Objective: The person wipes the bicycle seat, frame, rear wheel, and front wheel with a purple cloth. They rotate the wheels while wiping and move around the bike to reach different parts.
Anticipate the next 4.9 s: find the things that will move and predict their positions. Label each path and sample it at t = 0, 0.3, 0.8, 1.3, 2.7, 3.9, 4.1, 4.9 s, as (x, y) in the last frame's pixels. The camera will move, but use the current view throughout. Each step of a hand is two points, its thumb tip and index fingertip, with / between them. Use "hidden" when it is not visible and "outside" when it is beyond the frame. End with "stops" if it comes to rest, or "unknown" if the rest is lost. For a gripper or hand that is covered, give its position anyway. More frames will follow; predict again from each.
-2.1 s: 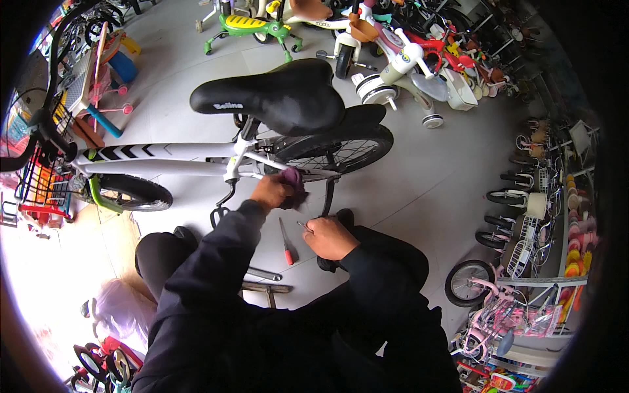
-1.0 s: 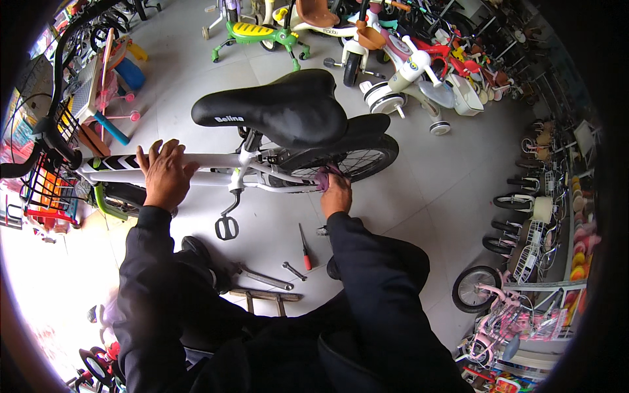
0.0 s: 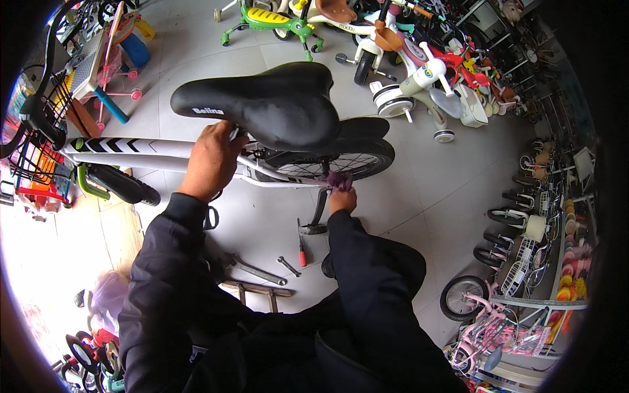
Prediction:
purple cloth: (338, 182) (334, 199) (311, 220) (318, 216) (313, 167) (285, 179) (327, 180) (215, 152)
white bicycle with black seat: (239, 157) (241, 160) (241, 162) (239, 163) (205, 194) (136, 182) stops
right hand: (333, 181)/(340, 183) (324, 204)/(333, 206) (309, 219)/(314, 221) (312, 215)/(317, 217) (342, 137)/(327, 127) (290, 149)/(276, 133) (340, 155)/(329, 143) (211, 145)/(212, 132)

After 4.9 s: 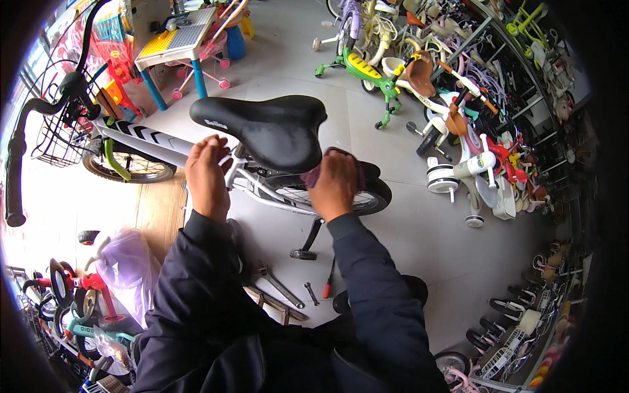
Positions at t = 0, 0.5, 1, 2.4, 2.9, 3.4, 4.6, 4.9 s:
purple cloth: (314, 176) (318, 178) (407, 196) (330, 160) (330, 159) (353, 160) (355, 170) (357, 169)
white bicycle with black seat: (234, 165) (249, 164) (243, 162) (231, 138) (228, 136) (227, 131) (223, 131) (218, 132)
left hand: (209, 140)/(218, 136) (249, 107)/(255, 125) (233, 95)/(237, 95) (296, 181)/(297, 173) (293, 153)/(287, 160) (299, 168)/(296, 154) (282, 178)/(276, 172) (277, 173)/(277, 173)
right hand: (312, 169)/(319, 159) (327, 175)/(334, 161) (423, 186)/(419, 184) (327, 156)/(334, 149) (339, 151)/(338, 147) (354, 156)/(357, 150) (376, 168)/(378, 164) (368, 163)/(371, 159)

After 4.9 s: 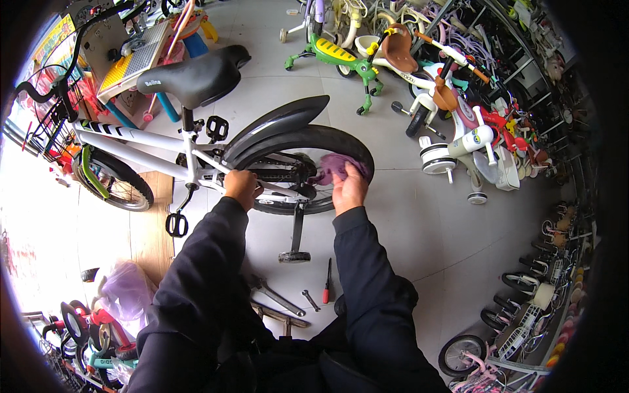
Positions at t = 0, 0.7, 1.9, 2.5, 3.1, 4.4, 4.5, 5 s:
purple cloth: (337, 168) (331, 173) (330, 180) (306, 163) (333, 168) (354, 191) (348, 190) (313, 196)
white bicycle with black seat: (190, 149) (189, 152) (184, 154) (183, 154) (183, 154) (182, 158) stops
left hand: (255, 182)/(255, 182) (258, 178)/(256, 182) (250, 187)/(245, 189) (248, 190)/(241, 188) (245, 191)/(242, 189) (248, 192)/(242, 192) (248, 192)/(242, 192) (246, 197)/(241, 196)
right hand: (348, 160)/(351, 155) (356, 165)/(356, 162) (356, 176)/(355, 174) (321, 158)/(325, 151) (334, 164)/(336, 161) (363, 187)/(362, 187) (354, 186)/(354, 188) (305, 197)/(309, 194)

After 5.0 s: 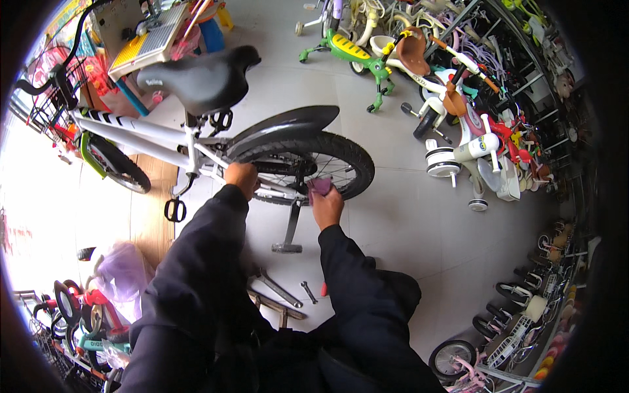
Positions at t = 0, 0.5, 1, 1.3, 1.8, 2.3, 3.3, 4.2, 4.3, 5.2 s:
purple cloth: (319, 188) (289, 177) (299, 177) (303, 192) (320, 194) (299, 208) (289, 220) (304, 211) (315, 210) (344, 194)
left hand: (253, 184)/(247, 182) (253, 186)/(251, 185) (261, 189)/(257, 186) (259, 186)/(256, 184) (252, 182)/(250, 183) (255, 183)/(255, 184) (255, 174)/(256, 176) (247, 166)/(253, 168) stops
right hand: (312, 189)/(316, 186) (287, 192)/(289, 179) (293, 182)/(294, 178) (298, 202)/(298, 196) (310, 197)/(314, 197) (294, 212)/(303, 211) (292, 225)/(300, 227) (310, 207)/(307, 200) (321, 207)/(319, 201) (349, 189)/(350, 187)

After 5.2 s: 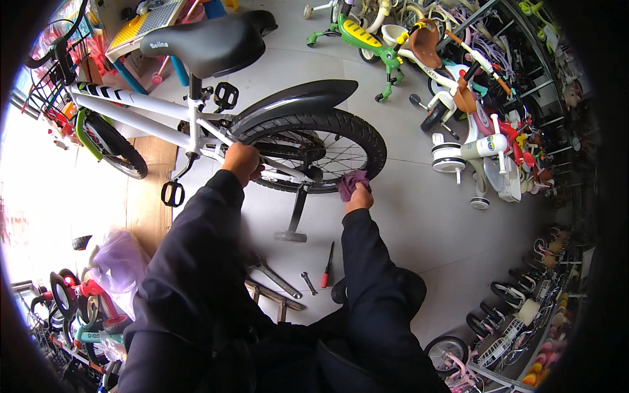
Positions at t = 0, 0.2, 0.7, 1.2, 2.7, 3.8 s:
purple cloth: (351, 183) (356, 169) (355, 177) (345, 157) (339, 152) (351, 183)
right hand: (357, 179)/(358, 176) (361, 165)/(365, 164) (360, 174)/(361, 169) (356, 151)/(363, 145) (349, 147)/(352, 141) (362, 178)/(361, 180)

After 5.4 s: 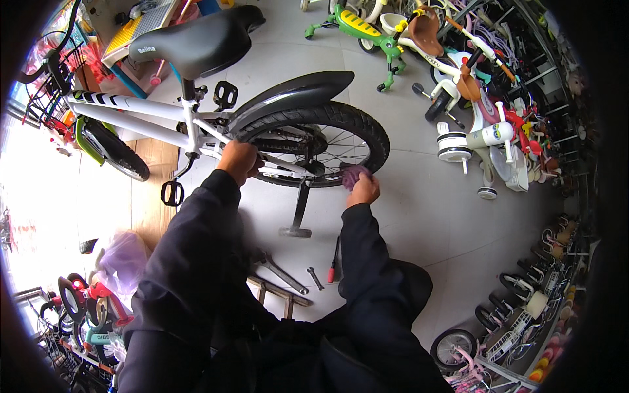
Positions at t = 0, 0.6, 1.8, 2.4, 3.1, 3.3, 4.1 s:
purple cloth: (353, 176) (374, 160) (318, 219) (323, 254) (333, 322) (384, 285) (319, 157)
white bicycle with black seat: (191, 119) (195, 131) (181, 208) (161, 281) (134, 298) (135, 297) (154, 276)
left hand: (255, 148)/(260, 151) (259, 160)/(257, 174) (202, 158)/(172, 122) (177, 301)/(128, 249) (204, 354)/(152, 317) (209, 367)/(160, 332) (217, 378)/(200, 334)
right hand: (356, 172)/(359, 169) (389, 155)/(387, 148) (316, 218)/(320, 216) (274, 231)/(273, 222) (349, 316)/(337, 309) (406, 272)/(386, 262) (331, 161)/(331, 154)

